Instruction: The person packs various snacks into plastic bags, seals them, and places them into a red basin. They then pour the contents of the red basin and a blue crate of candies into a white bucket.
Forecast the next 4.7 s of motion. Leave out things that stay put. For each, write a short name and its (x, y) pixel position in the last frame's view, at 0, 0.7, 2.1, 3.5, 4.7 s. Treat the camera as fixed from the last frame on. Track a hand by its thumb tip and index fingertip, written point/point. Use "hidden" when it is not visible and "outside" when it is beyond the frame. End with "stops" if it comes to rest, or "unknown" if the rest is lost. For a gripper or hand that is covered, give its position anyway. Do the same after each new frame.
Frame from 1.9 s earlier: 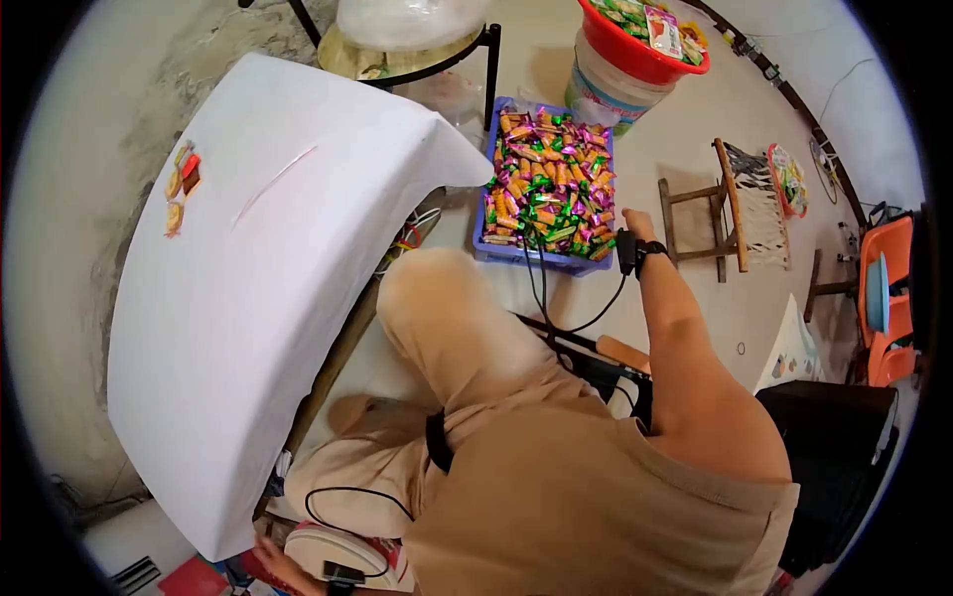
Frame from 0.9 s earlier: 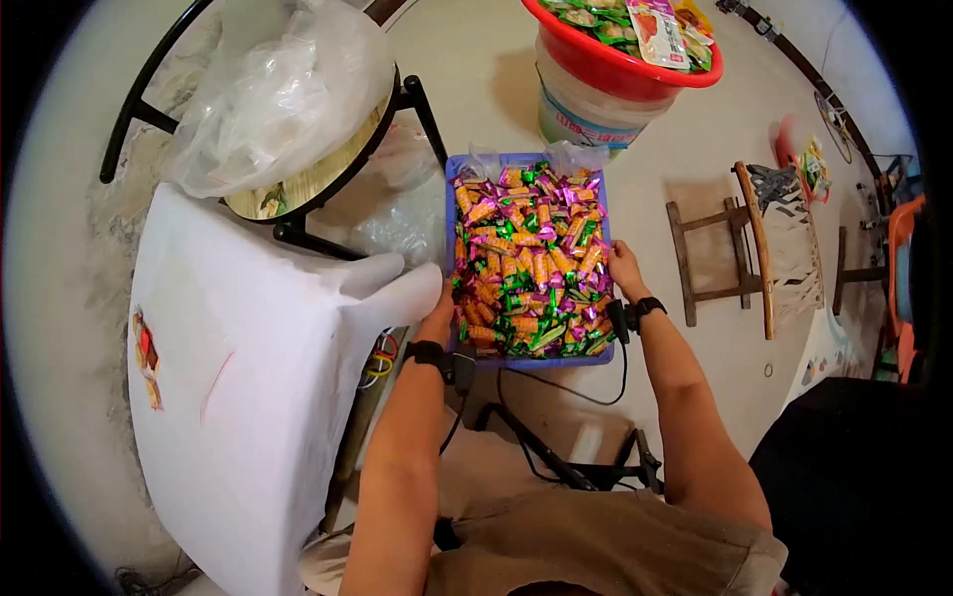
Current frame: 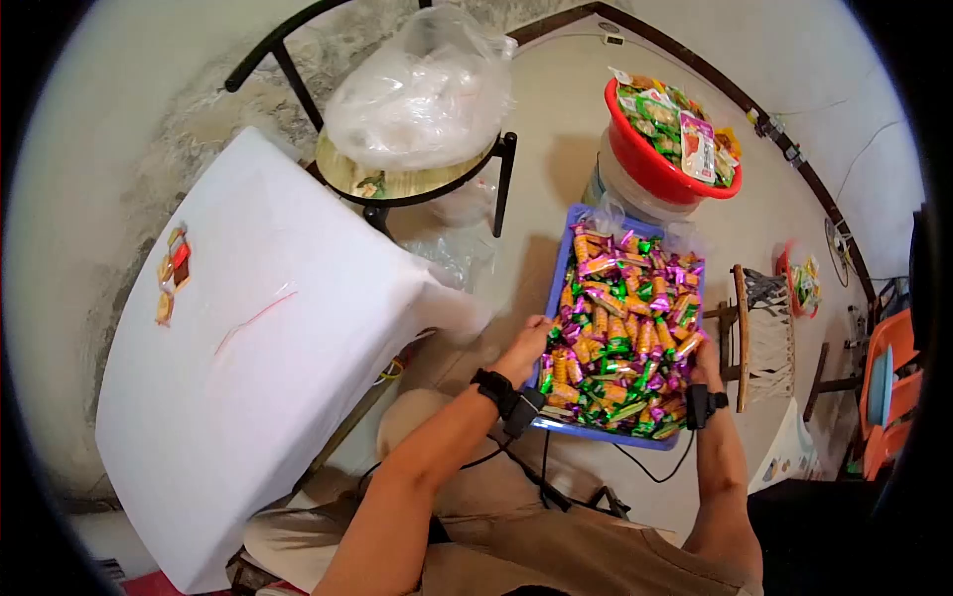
blue crate of candies: (621, 328) (588, 362) (383, 408) (419, 417) (419, 417)
small crumpled clear plastic bag: (679, 245) (679, 245) (679, 245) (679, 245) (621, 272)
clear zip bag with red strip: (243, 310) (243, 310) (243, 310) (243, 310) (579, 169)
green and orange wrapped candy: hidden hidden hidden (566, 263) (563, 282)
left hand: (552, 316)/(556, 320) (407, 414)/(435, 395) (368, 590)/(345, 564) (646, 288)/(614, 274) (648, 300)/(642, 287)
right hand: (697, 327)/(686, 323) (757, 345)/(741, 337) (459, 228)/(417, 216) (603, 256)/(586, 247) (688, 204)/(690, 190)

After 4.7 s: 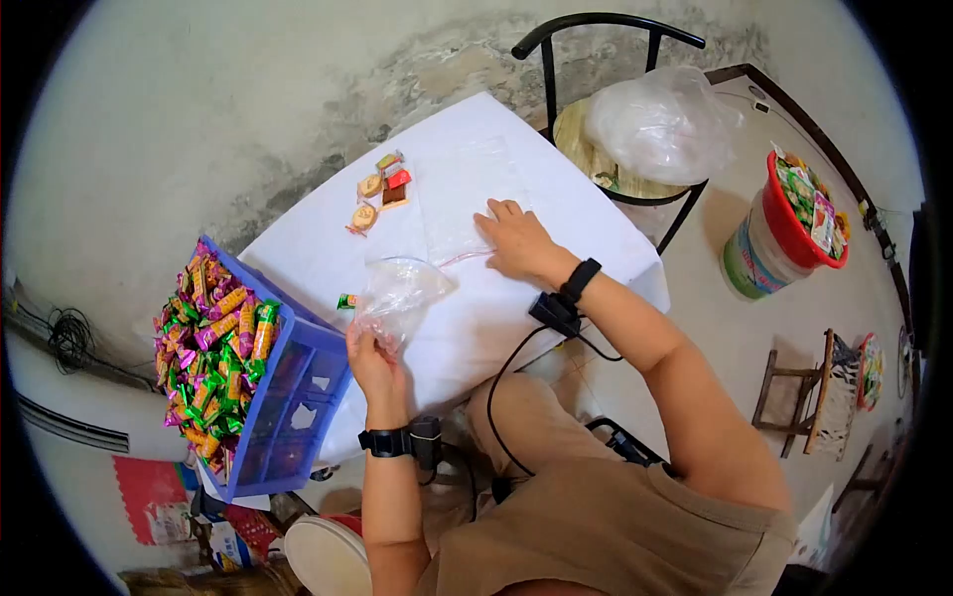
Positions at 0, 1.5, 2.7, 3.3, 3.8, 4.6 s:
clear zip bag with red strip: (466, 206) (742, 200) hidden hidden hidden hidden
left hand: (367, 320)/(364, 308) (545, 300)/(530, 269) (568, 322)/(534, 285) (564, 314)/(537, 277) (490, 321)/(463, 291) (364, 320)/(367, 317)
right hand: (488, 226)/(487, 210) (761, 220)/(762, 211) (646, 234)/(645, 227) (660, 285)/(660, 276) (536, 294)/(524, 263) (434, 331)/(401, 273)

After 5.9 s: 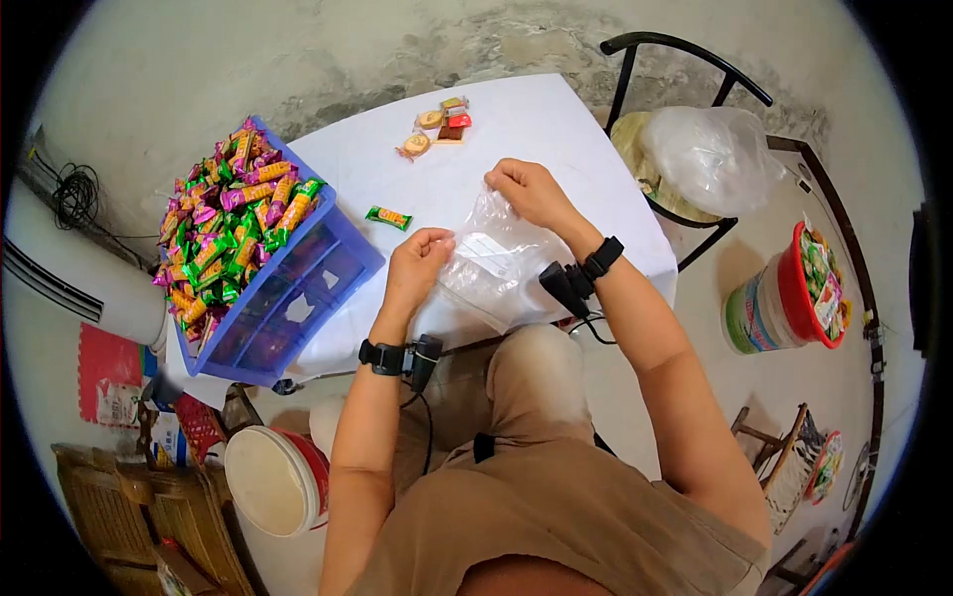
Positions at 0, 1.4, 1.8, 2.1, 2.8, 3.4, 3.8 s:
small crumpled clear plastic bag: (496, 261) (483, 205) (480, 206) (480, 205) (492, 210) stops
left hand: (451, 237)/(454, 235) (476, 238)/(471, 201) (519, 265)/(518, 221) (519, 268)/(515, 227) (482, 217)/(480, 188) (507, 226)/(500, 187) (618, 282)/(620, 246)
right hand: (489, 179)/(497, 193) (497, 165)/(500, 147) (506, 168)/(507, 164) (506, 161)/(503, 157) (503, 242)/(504, 205) (644, 223)/(650, 206) (782, 336)/(773, 335)

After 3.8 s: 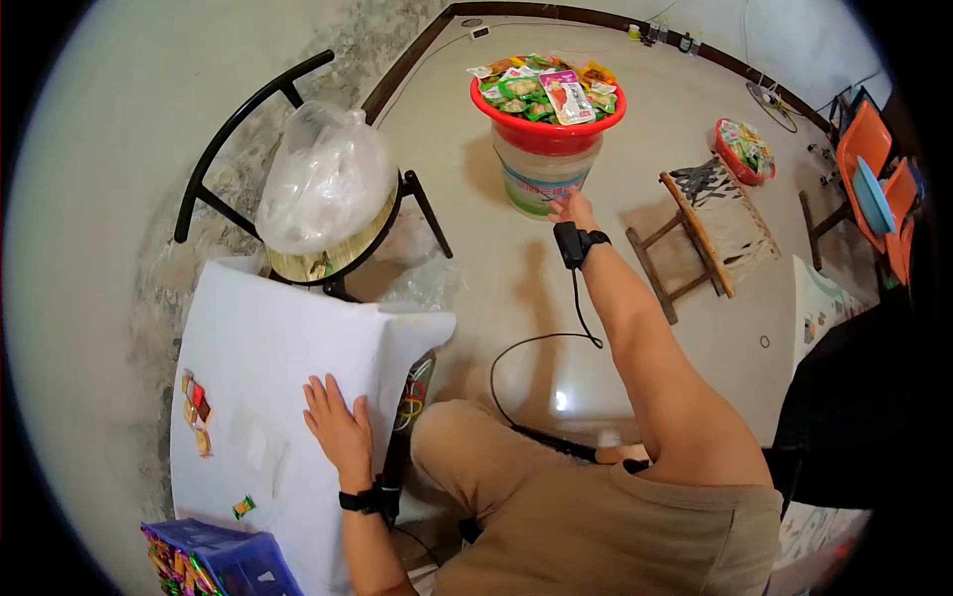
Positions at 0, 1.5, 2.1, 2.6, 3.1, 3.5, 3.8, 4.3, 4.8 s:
red plastic basin: (548, 104) (571, 245) (575, 248) (591, 240) (603, 254) (612, 254) (620, 252) (638, 246) (623, 238)
white bucket with green and blue label: (543, 176) (570, 309) hidden hidden (474, 267) stops
pile of assorted snack packets: (548, 91) (566, 241) (570, 245) (584, 237) (607, 251) (616, 249) (614, 251) (615, 248) (607, 241)
left hand: (360, 397)/(328, 375) (464, 276)/(433, 263) (478, 250)/(454, 246) (485, 251)/(480, 236) (522, 263)/(518, 252) (530, 265)/(536, 262) (526, 259)/(533, 270) (530, 280)/(521, 269) (522, 260)/(501, 253)
right hand: (565, 181)/(561, 187) (634, 293)/(615, 302) (656, 203)/(650, 211) (672, 201)/(661, 198) (704, 198)/(696, 190) (708, 189)/(701, 179) (709, 192)/(702, 184) (713, 178)/(706, 171) (671, 164)/(671, 155)

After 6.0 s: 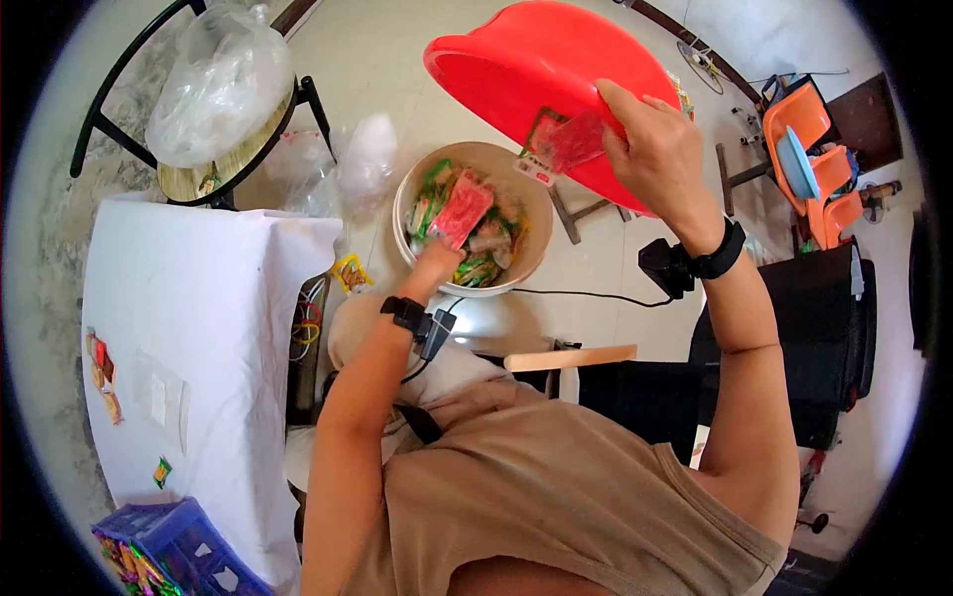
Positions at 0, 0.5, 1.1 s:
red plastic basin: (558, 101) (546, 108) (207, 208)
left hand: (458, 248)/(454, 241) (439, 233)/(431, 221) (238, 365)/(205, 342)
right hand: (612, 121)/(602, 85) (643, 140)/(646, 100) (444, 41)/(415, 5)

